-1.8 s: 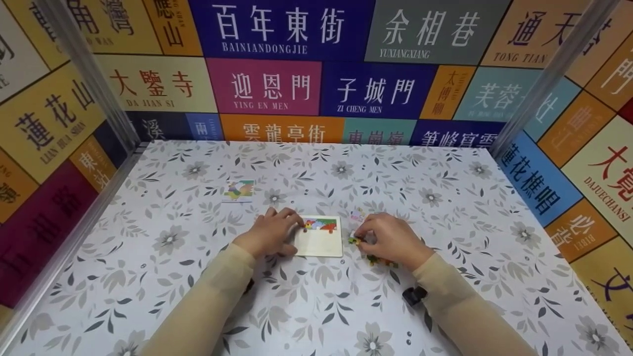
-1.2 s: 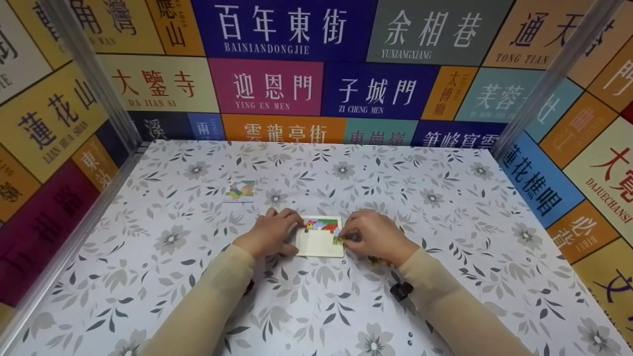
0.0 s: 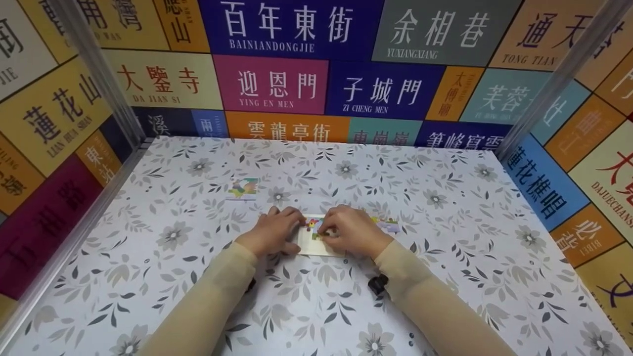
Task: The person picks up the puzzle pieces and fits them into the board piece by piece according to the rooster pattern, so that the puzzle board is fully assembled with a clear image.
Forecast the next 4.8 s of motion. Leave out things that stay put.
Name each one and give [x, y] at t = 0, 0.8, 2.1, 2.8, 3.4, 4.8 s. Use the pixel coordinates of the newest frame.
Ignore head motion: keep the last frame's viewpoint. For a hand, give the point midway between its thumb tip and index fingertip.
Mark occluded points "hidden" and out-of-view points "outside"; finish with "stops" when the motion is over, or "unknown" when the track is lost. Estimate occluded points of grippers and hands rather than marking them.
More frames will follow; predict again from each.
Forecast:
right hand: [327, 232] [318, 232] [316, 232] [326, 226] [356, 225] [384, 236]

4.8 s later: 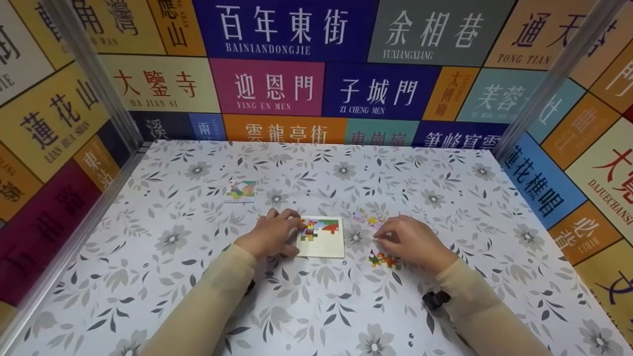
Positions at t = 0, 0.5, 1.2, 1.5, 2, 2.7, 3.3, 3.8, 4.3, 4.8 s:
dark green and yellow puzzle piece: [376, 259] [376, 259] [375, 259] [374, 258] [372, 256] [365, 252] [356, 246] [349, 245] [344, 242] [338, 240]
right hand: [382, 237] [385, 243] [381, 255] [382, 254] [379, 252] [374, 246] [364, 243] [359, 239] [354, 237] [348, 235]

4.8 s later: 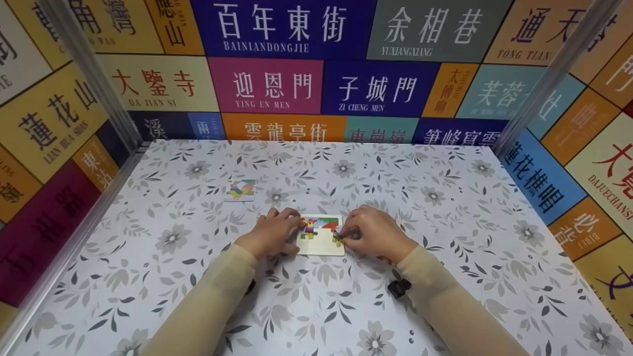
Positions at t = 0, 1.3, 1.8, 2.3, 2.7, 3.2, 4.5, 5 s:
dark green and yellow puzzle piece: [338, 238] [321, 236] stops
right hand: [348, 233] [329, 230] [329, 231] [329, 232] [330, 232] [332, 231] [369, 235] [381, 239]

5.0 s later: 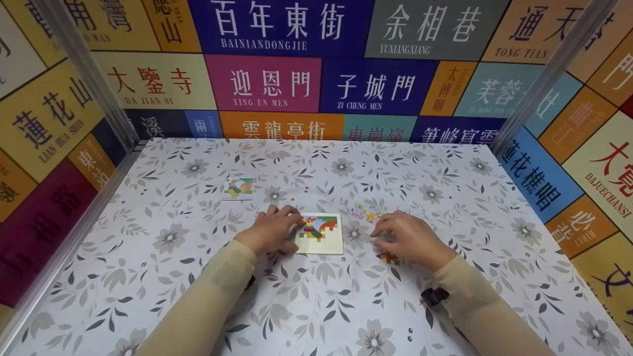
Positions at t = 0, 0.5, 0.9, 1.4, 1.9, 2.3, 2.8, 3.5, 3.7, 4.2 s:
orange puzzle piece: [388, 257] [388, 257] [387, 257] [387, 257] [386, 255] [384, 253] [381, 250] [373, 243] [370, 241] [360, 238]
right hand: [379, 237] [389, 241] [394, 249] [397, 255] [398, 254] [396, 252] [392, 247] [382, 244] [381, 243] [370, 238]

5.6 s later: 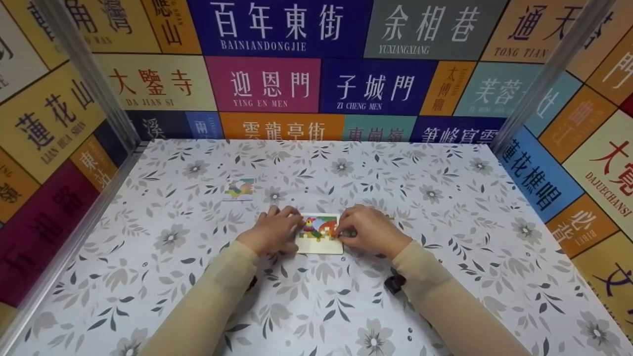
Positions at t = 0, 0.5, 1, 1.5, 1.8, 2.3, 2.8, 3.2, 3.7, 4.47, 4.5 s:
right hand: [344, 233] [339, 231] [337, 232] [338, 232] [342, 231] [358, 218] [368, 211] stops

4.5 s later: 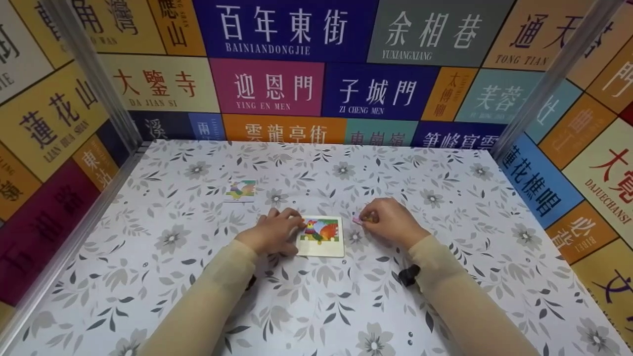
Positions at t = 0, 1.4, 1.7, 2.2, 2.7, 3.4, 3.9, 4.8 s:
pink and lilac puzzle piece: [358, 222] [332, 235] [324, 239] [313, 245] [307, 245] stops
right hand: [368, 217] [342, 232] [332, 238] [322, 244] [318, 244] [315, 246] [313, 246] [334, 240]

